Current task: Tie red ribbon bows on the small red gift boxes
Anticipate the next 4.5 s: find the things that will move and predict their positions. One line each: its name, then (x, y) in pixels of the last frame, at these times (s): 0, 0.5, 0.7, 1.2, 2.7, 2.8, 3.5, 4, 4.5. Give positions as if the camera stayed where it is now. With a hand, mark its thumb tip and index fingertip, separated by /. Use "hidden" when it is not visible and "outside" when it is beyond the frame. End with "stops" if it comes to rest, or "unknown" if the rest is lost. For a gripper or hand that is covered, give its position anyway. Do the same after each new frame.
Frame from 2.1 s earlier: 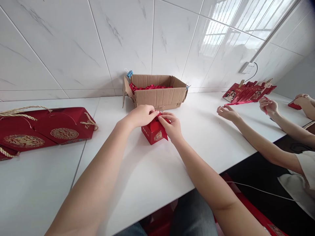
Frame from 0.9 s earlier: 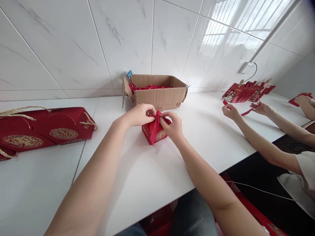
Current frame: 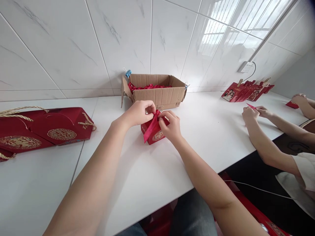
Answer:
red satin ribbon bow: (156, 117) (154, 116) (155, 117) (154, 117) (160, 118) (159, 118) (167, 118) (169, 118) (164, 119)
left hand: (152, 116)/(154, 115) (149, 115)/(152, 115) (151, 116)/(153, 116) (149, 115)/(151, 116) (154, 116)/(156, 117) (154, 116)/(155, 116) (162, 119)/(166, 118) (164, 119)/(165, 121) (162, 121)/(162, 124)
right hand: (162, 119)/(159, 119) (161, 115)/(157, 108) (164, 117)/(157, 115) (169, 119)/(156, 117) (171, 115)/(168, 115) (171, 117)/(168, 116) (172, 114)/(170, 114) (172, 114)/(170, 113) (170, 119)/(166, 117)

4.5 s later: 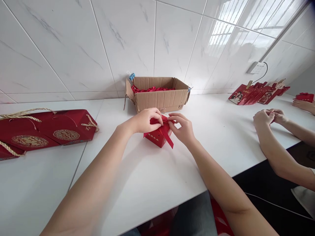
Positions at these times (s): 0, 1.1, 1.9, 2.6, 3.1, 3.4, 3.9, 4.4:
left hand: (161, 125)/(162, 128) (161, 121)/(162, 121) (160, 118)/(160, 120) (156, 117)/(158, 119) (156, 117)/(157, 119) (161, 119)/(161, 120) (164, 117)/(154, 123) (164, 118)/(154, 122)
right hand: (171, 122)/(167, 121) (172, 125)/(161, 125) (170, 127)/(162, 124) (169, 129)/(162, 122) (170, 129)/(162, 124) stops

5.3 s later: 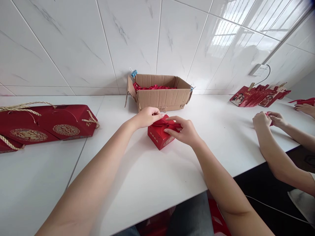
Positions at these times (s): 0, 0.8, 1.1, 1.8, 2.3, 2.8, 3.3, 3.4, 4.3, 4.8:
small red gift box: (160, 134) (160, 135) (160, 135) (161, 134) (162, 133) (165, 133) (168, 142) (168, 144) (162, 153) (161, 154)
red satin ribbon bow: (164, 123) (163, 124) (163, 124) (162, 123) (162, 122) (165, 123) (167, 130) (166, 133) (162, 141) (161, 141)
left hand: (166, 116)/(157, 120) (166, 115)/(157, 120) (167, 115)/(158, 120) (163, 114)/(158, 118) (162, 112)/(157, 117) (161, 114)/(156, 116) (159, 132)/(157, 136) (158, 136)/(158, 140) (148, 147)/(146, 153) (147, 146)/(145, 151)
right hand: (166, 131)/(165, 121) (168, 128)/(165, 122) (166, 129)/(164, 122) (168, 127)/(163, 130) (167, 126)/(162, 128) (174, 121)/(169, 114) (172, 125)/(167, 118) (172, 122)/(167, 121) (167, 127)/(166, 132) (166, 128)/(166, 132)

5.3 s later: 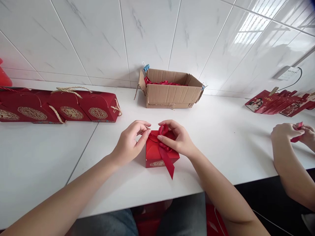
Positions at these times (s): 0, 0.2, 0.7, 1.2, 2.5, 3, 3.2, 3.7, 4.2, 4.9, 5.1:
small red gift box: (161, 151) (161, 151) (160, 151) (162, 149) (161, 143) (162, 142) (162, 141) (158, 144) (158, 144) (157, 138) (157, 138)
red satin ribbon bow: (162, 137) (161, 137) (160, 138) (161, 141) (162, 134) (163, 134) (161, 131) (158, 129) (157, 130) (156, 127) (156, 126)
left hand: (148, 133)/(146, 136) (148, 131)/(146, 135) (146, 126)/(145, 131) (144, 130)/(140, 136) (163, 152)/(159, 137) (163, 150)/(161, 136) (168, 154)/(158, 137) (152, 132)/(150, 135) (152, 130)/(148, 125) (147, 127)/(143, 130) (148, 127)/(144, 129)
right hand: (158, 138)/(159, 126) (159, 140)/(158, 128) (159, 141)/(158, 129) (172, 123)/(170, 128) (166, 148)/(164, 130) (168, 144)/(161, 130) (163, 133)/(162, 132) (166, 129)/(165, 129) (165, 129)/(166, 119) (168, 125)/(170, 125) (168, 125)/(170, 125)

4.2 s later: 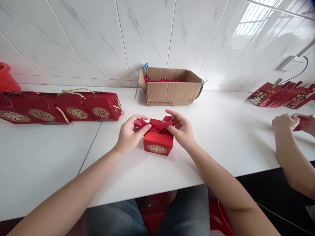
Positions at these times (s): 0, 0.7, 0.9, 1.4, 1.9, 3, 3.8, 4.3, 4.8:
small red gift box: (158, 139) (158, 134) (158, 133) (161, 133) (158, 137) (221, 105) stops
red satin ribbon bow: (157, 126) (156, 123) (157, 122) (161, 122) (160, 128) (228, 96) stops
small red gift box: (104, 107) (104, 107) (104, 107) (104, 107) (104, 107) (104, 107) (159, 123) (152, 118) (152, 118)
left hand: (152, 125)/(148, 122) (147, 123)/(144, 126) (148, 123)/(144, 125) (134, 115)/(143, 125) (129, 113)/(139, 121) (134, 117)/(126, 110) (153, 137)/(150, 112) (135, 114)/(131, 107) (138, 115)/(135, 108)
right hand: (165, 124)/(166, 115) (167, 120)/(169, 120) (168, 120)/(170, 121) (171, 118)/(172, 113) (172, 122)/(170, 116) (160, 129)/(162, 119) (169, 122)/(166, 117) (177, 100)/(175, 96) (163, 80)/(162, 79)

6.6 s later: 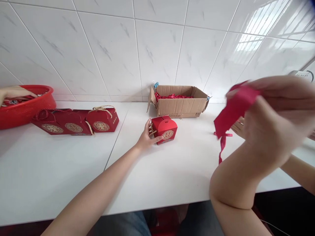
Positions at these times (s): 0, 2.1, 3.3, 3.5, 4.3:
long red satin ribbon: (231, 115) (185, 142) stops
right hand: (229, 96)/(228, 93) (169, 122)/(181, 127) (166, 124)/(164, 119) (166, 125)/(167, 122) (170, 126)/(168, 125)

